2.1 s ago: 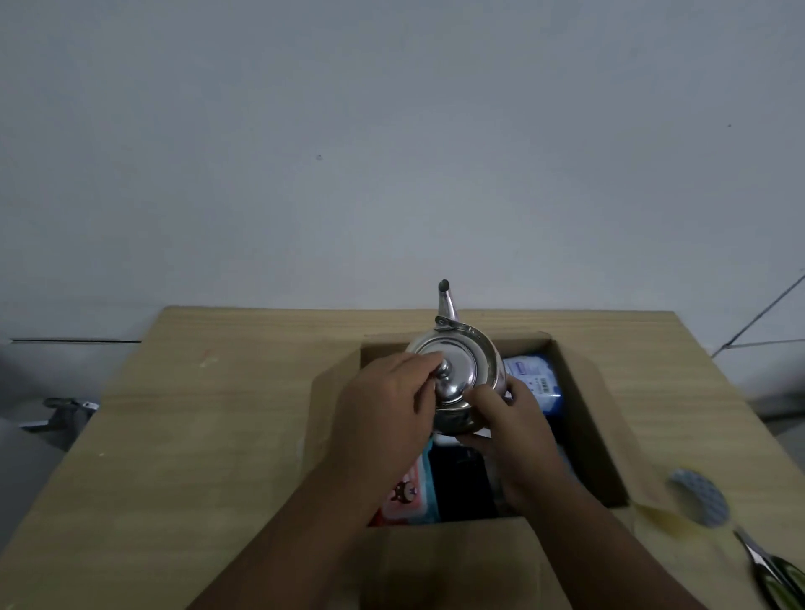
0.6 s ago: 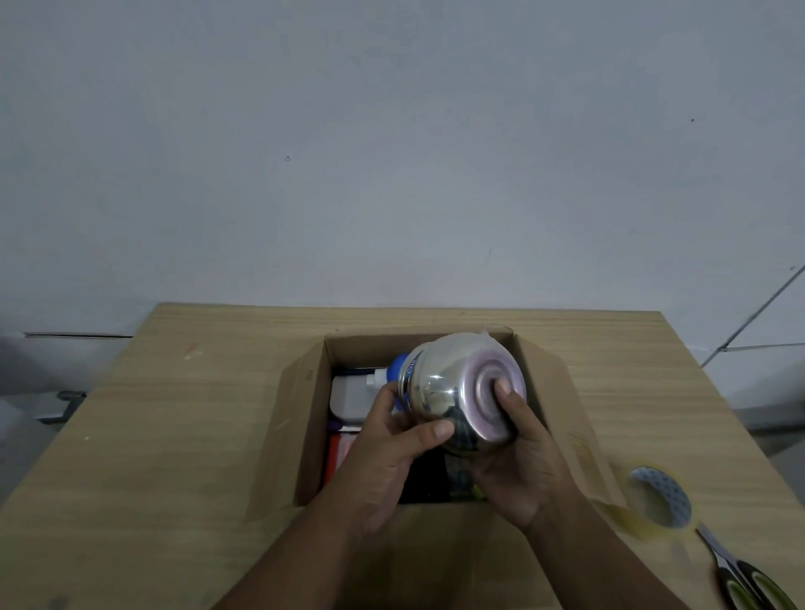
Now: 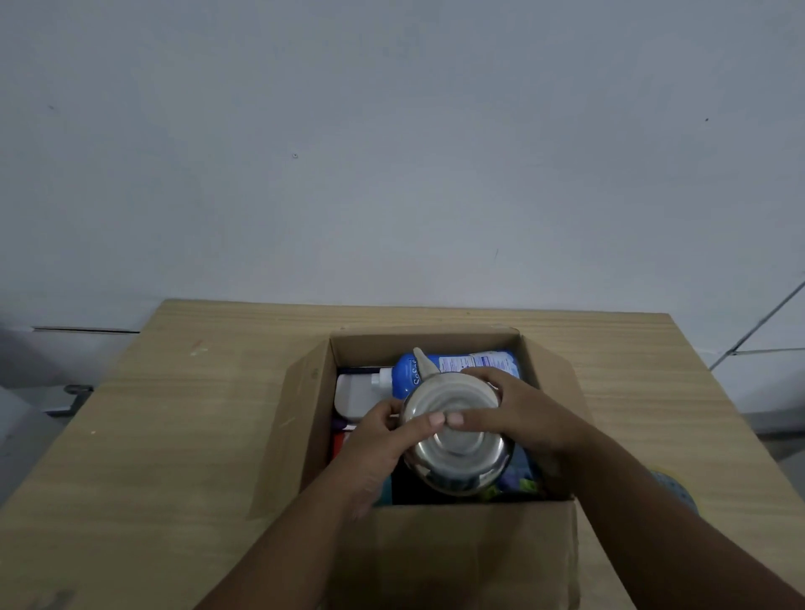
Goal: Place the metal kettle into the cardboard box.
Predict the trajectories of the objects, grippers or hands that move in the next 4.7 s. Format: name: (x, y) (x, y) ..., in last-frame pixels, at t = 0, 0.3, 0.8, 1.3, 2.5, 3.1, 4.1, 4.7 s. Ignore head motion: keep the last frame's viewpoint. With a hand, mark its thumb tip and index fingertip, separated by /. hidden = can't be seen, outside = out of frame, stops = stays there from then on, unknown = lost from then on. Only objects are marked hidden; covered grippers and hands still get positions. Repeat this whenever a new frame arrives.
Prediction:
shiny metal kettle: (457, 431) (448, 434) (436, 441) stops
left hand: (449, 420)/(429, 409) (444, 420)/(421, 424) (430, 430)/(422, 439) (421, 439)/(415, 444) (428, 432)/(415, 434) (423, 425)/(413, 450) (431, 452)/(420, 415) (431, 462)/(423, 400)
right hand: (445, 416)/(452, 378) (446, 418)/(444, 404) (425, 422)/(441, 417) (416, 421)/(436, 415) (431, 421)/(447, 395) (419, 465)/(448, 383) (427, 483)/(432, 389) (431, 475)/(435, 401)

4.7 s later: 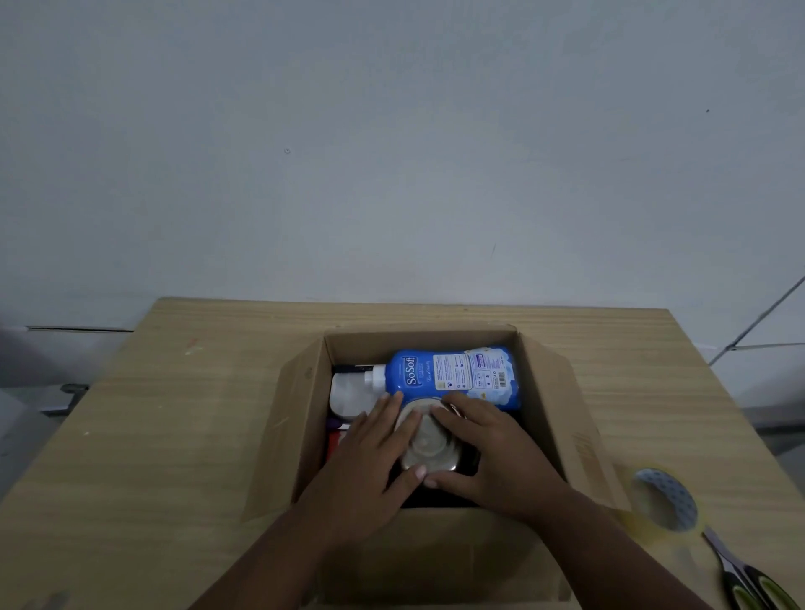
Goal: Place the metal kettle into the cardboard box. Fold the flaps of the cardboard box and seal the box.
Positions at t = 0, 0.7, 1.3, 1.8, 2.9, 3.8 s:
left hand: (426, 462)/(419, 399) (430, 452)/(423, 395) (439, 459)/(434, 396) (478, 479)/(470, 403) (458, 447)/(455, 388) (436, 442)/(435, 398)
right hand: (426, 476)/(431, 400) (435, 461)/(439, 407) (440, 451)/(458, 402) (514, 439)/(520, 419) (551, 471)/(588, 453) (457, 453)/(452, 398)

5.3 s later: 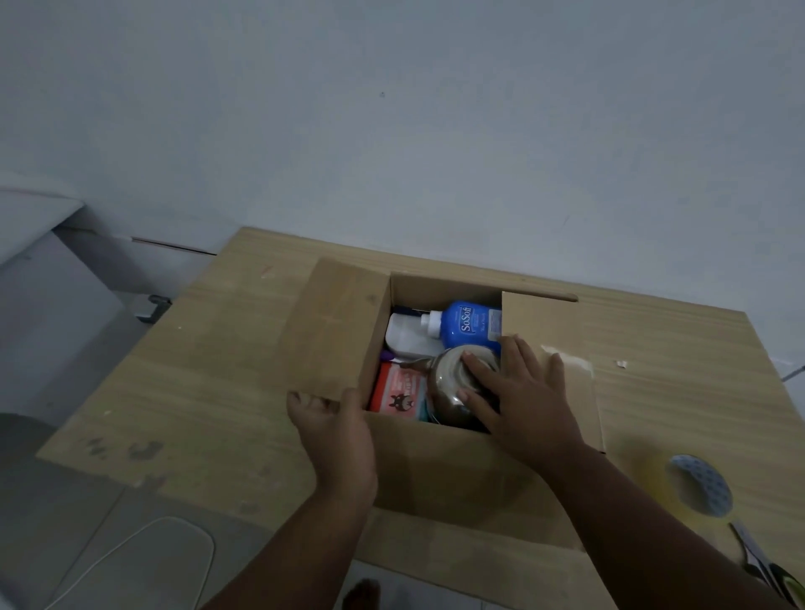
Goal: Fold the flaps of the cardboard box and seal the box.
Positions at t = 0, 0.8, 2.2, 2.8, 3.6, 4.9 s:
left hand: (357, 388)/(313, 375) (471, 451)/(461, 374) (335, 452)/(399, 398) (340, 433)/(381, 402) (378, 372)/(368, 354) (493, 355)/(461, 310)
right hand: (469, 390)/(468, 348) (463, 411)/(475, 360) (586, 489)/(544, 420) (625, 496)/(574, 434) (580, 428)/(585, 398) (504, 378)/(506, 336)

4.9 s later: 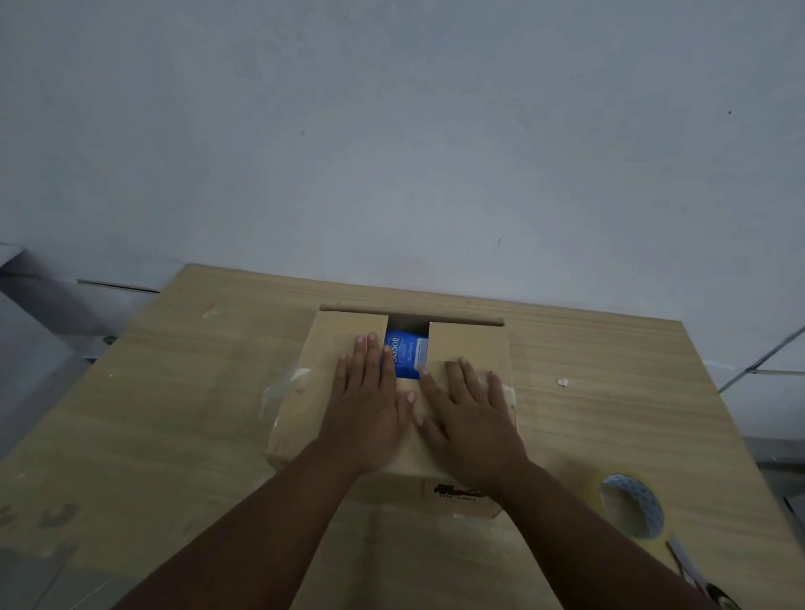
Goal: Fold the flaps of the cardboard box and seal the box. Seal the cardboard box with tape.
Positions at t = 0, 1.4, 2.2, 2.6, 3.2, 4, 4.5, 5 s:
brown cardboard box: (400, 405) (403, 393) (400, 389) stops
roll of clear packing tape: (626, 508) (626, 508) (626, 508) (626, 508) (626, 508) (623, 507) (629, 397) (443, 341)
left hand: (410, 387)/(385, 340) (436, 417)/(401, 338) (422, 468)/(419, 347) (422, 469)/(419, 350) (428, 404)/(419, 363) (574, 469)/(556, 420) (499, 406)/(488, 347) (396, 375)/(389, 348)
right hand: (421, 410)/(430, 364) (472, 351)/(477, 334) (411, 328)/(419, 311) (420, 355)/(441, 326) (469, 373)/(490, 342) (597, 511)/(599, 499) (651, 397)/(629, 398) (444, 303)/(464, 344)

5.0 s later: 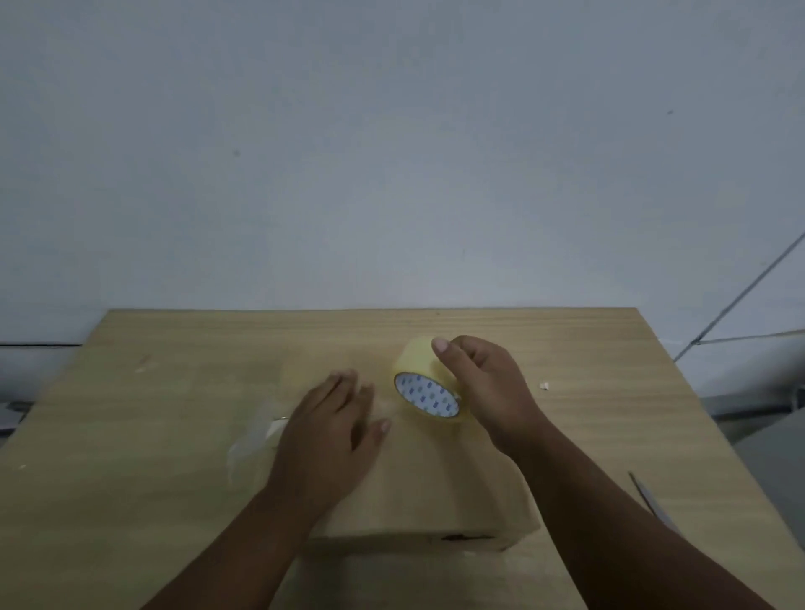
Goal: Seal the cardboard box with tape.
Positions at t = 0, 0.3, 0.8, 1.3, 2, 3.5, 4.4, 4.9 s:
roll of clear packing tape: (431, 380) (389, 384) (388, 382) (389, 377) (371, 376) (379, 397) (371, 394) (371, 396)
left hand: (381, 421)/(366, 387) (377, 421)/(361, 384) (375, 392)/(357, 359) (373, 386)/(371, 361) (359, 383)/(365, 390) (348, 392)/(352, 356) (346, 388)/(346, 358) (346, 390)/(346, 360)
right hand: (428, 339)/(456, 381) (382, 347)/(401, 375) (396, 339)/(415, 375) (415, 346)/(417, 382) (427, 370)/(394, 380) (410, 355)/(387, 396) (409, 368)/(396, 393) (397, 355)/(388, 392)

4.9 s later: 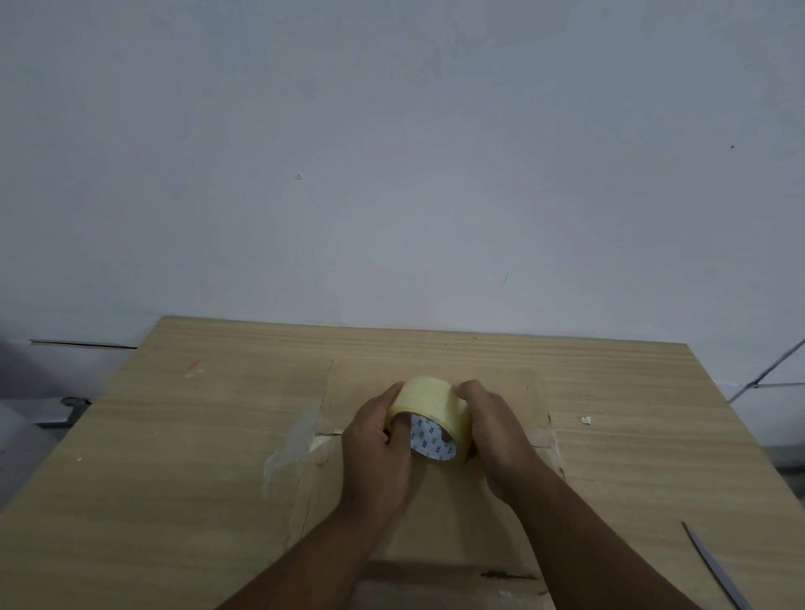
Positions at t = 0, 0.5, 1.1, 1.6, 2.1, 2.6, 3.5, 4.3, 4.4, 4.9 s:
roll of clear packing tape: (429, 419) (432, 424) (432, 422) (425, 415) (421, 418) (399, 415) (395, 415) (398, 406) (398, 406) (386, 405)
left hand: (395, 410)/(396, 379) (394, 413)/(399, 381) (394, 411)/(398, 380) (394, 405)/(397, 389) (398, 390)/(403, 367) (380, 384)/(389, 377) (374, 377)/(375, 391) (366, 371)/(374, 372) (361, 372)/(370, 376) (341, 369)/(352, 383)
right hand: (451, 379)/(440, 416) (467, 395)/(438, 403) (471, 397)/(442, 408) (464, 400)/(445, 419) (412, 392)/(403, 400) (402, 385)/(405, 404) (393, 381)/(403, 403) (405, 379)/(390, 369) (399, 377)/(389, 361) (389, 371)/(376, 357)

